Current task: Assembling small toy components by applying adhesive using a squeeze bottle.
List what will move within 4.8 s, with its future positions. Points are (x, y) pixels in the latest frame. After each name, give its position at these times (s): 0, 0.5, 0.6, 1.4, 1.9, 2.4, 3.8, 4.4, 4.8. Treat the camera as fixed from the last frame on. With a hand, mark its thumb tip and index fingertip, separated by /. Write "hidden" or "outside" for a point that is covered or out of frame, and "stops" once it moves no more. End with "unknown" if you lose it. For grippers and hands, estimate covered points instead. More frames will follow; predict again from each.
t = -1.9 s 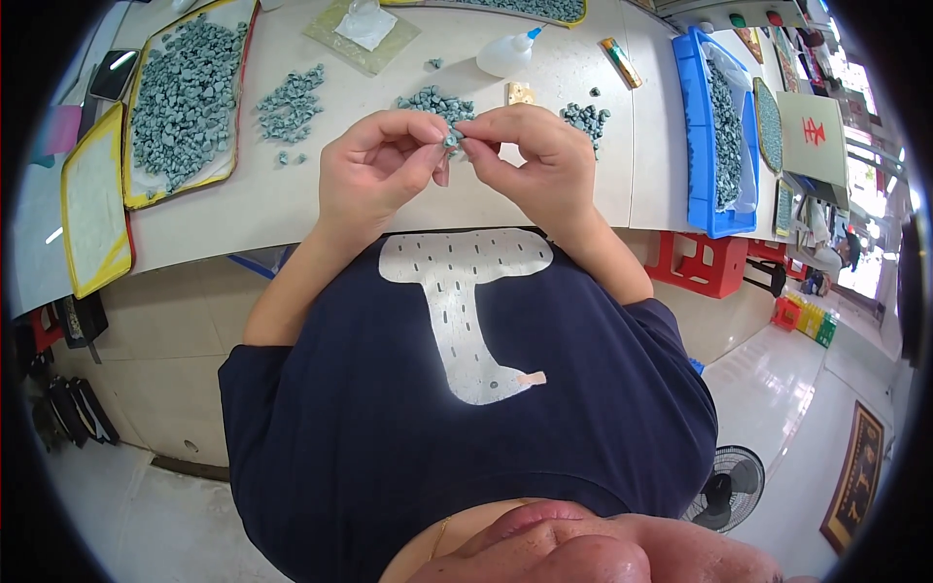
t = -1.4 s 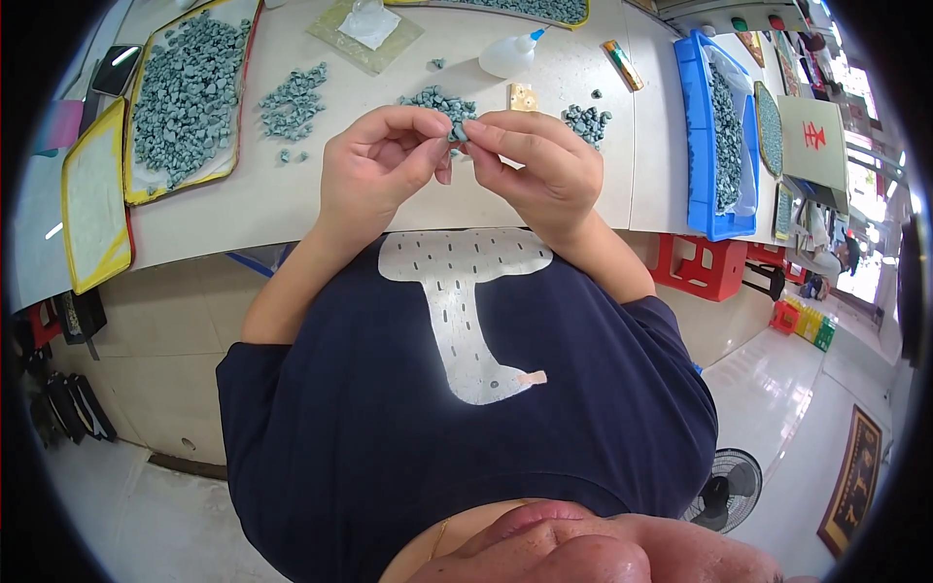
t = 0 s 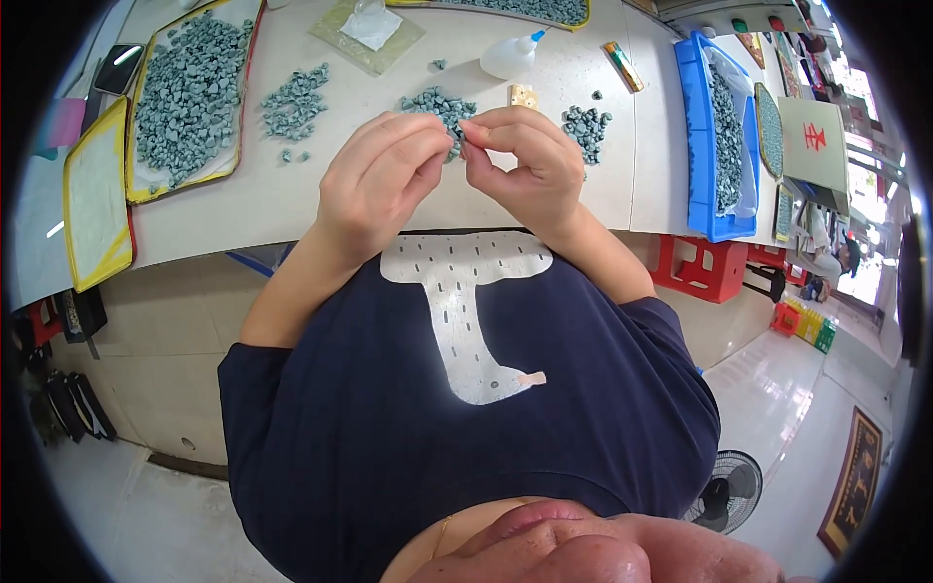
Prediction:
white squeeze glue bottle with blue nozzle: (510, 57) (510, 57) (510, 57) (528, 98) (520, 105) (512, 106) (511, 60) stops
small grey-green toy piece: hidden hidden hidden (444, 127) (419, 113) (418, 116) (444, 122) (448, 135) (441, 130)
small dark grey-green toy part: (596, 95) hidden hidden hidden hidden hidden (601, 96) (483, 119) (460, 119)
left hand: (437, 147)/(442, 132) (373, 134)/(374, 116) (328, 138)/(326, 119) (432, 129)/(451, 122) (400, 113)/(417, 106) (401, 116)/(414, 109) (428, 124)/(439, 116) (428, 134)/(442, 123) (422, 132)/(435, 122)
right hand: (469, 140)/(470, 126) (533, 84)/(538, 68) (535, 70)/(548, 57) (514, 113)/(526, 69) (521, 116)/(526, 81) (521, 116)/(518, 85) (598, 96)/(609, 88) (492, 128)/(490, 107) (469, 133)/(467, 118)

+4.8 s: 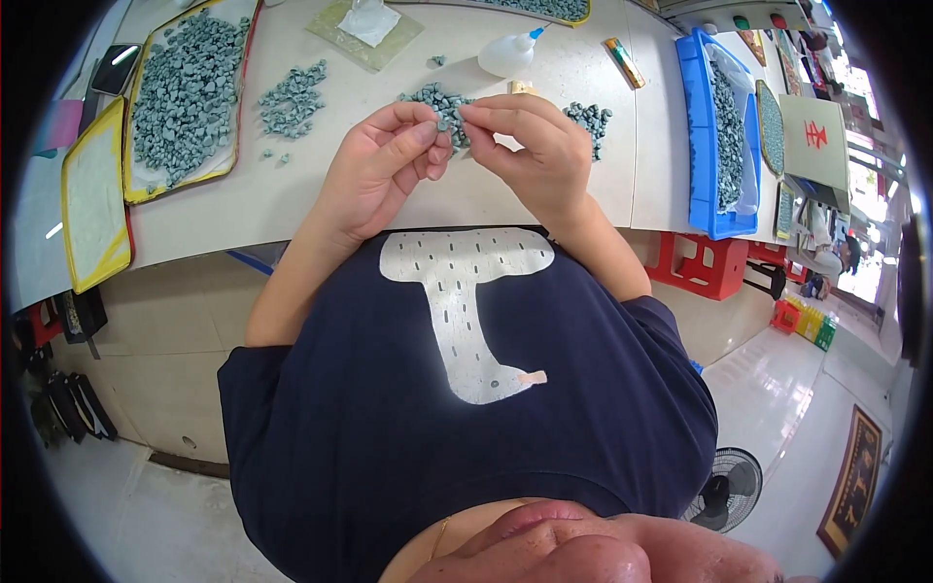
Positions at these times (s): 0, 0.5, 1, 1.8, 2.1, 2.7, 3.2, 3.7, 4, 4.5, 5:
white squeeze glue bottle with blue nozzle: (509, 54) (509, 54) (509, 54) (509, 51) (531, 54) (541, 96) (524, 106) (525, 106) (526, 106) (540, 61) (493, 50)
small grey-green toy piece: (284, 159) (284, 159) (284, 159) hidden hidden (454, 121) (418, 107) (426, 109) (429, 109) (432, 109) (438, 117)
left hand: (422, 127)/(435, 117) (422, 126)/(437, 119) (425, 132)/(428, 120) (295, 148)/(293, 129) (302, 146)/(301, 126) (440, 113)/(451, 117) (410, 103)/(413, 119) (415, 104)/(417, 121) (416, 105)/(421, 122) (419, 108)/(431, 117) (422, 112)/(436, 119)
right hand: (470, 128)/(468, 113) (463, 139)/(465, 127) (459, 135)/(458, 126) (501, 60)/(524, 37) (509, 62)/(523, 56) (522, 118)/(536, 73) (519, 122)/(520, 82) unknown

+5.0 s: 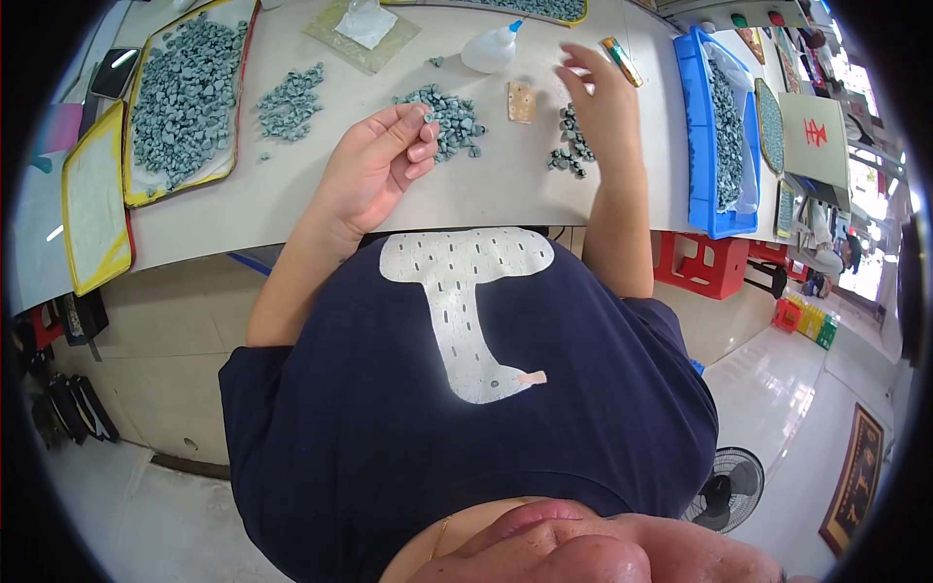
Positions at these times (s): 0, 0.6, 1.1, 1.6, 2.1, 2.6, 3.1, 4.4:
small dark grey-green toy part: hidden (565, 89) (444, 121) (436, 114) (434, 110) (438, 113) (446, 120) (445, 131)
left hand: (414, 111)/(429, 118) (415, 110)/(431, 123) (420, 111)/(437, 125) (414, 110)/(433, 121) (410, 105)/(423, 119) (414, 111)/(426, 120) (420, 119)/(433, 105) (421, 129)/(421, 99)
right hand: (558, 72)/(566, 53) (564, 95)/(568, 83) (461, 129)/(454, 107) (451, 119)/(445, 104) (452, 122)/(445, 108) (455, 123)/(448, 109) (458, 139)/(454, 129) (452, 147)/(453, 142)

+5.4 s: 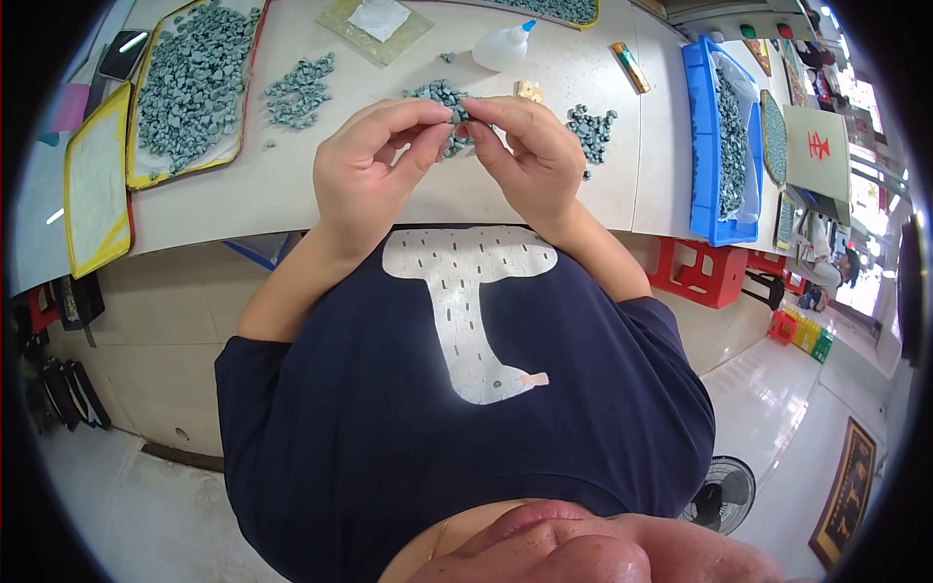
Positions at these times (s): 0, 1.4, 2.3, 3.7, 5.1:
white squeeze glue bottle with blue nozzle: (501, 48) (501, 48) (543, 54) (692, 241) (704, 106)
left hand: (442, 131)/(442, 112) (344, 114)/(338, 98) (281, 127)/(282, 118) (454, 230)/(471, 209) (559, 154)/(570, 147)
right hand: (469, 126)/(466, 100) (517, 61)/(547, 28) (530, 66)/(553, 46) (662, 237)/(685, 199) (659, 112)/(695, 81)

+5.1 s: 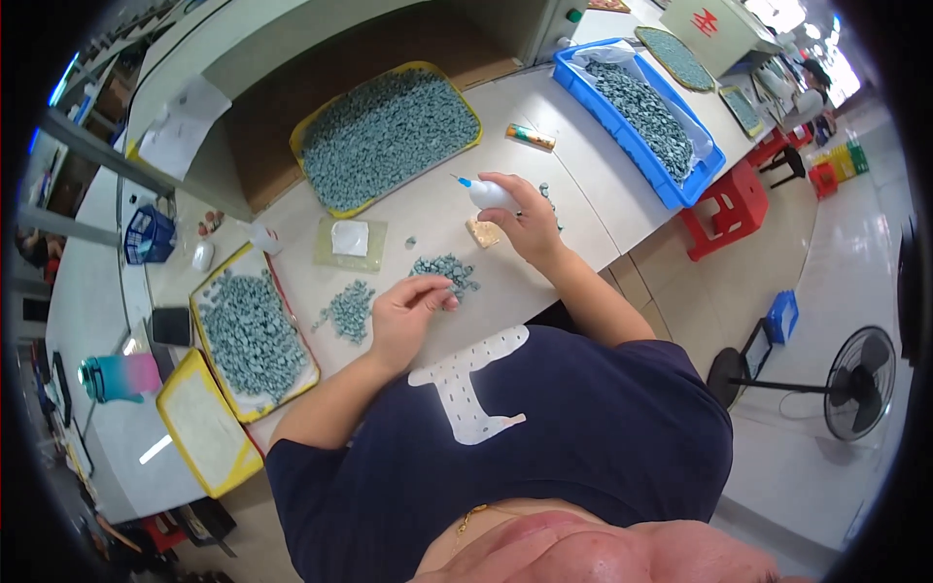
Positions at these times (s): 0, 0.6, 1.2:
white squeeze glue bottle with blue nozzle: (493, 197) (437, 238) (408, 251)
small grey-green toy piece: (450, 289) (380, 271) hidden
left hand: (443, 293)/(447, 284) (379, 276)/(378, 271) unknown
right hand: (480, 217)/(483, 179) (447, 253)/(434, 223) (427, 251)/(405, 239)

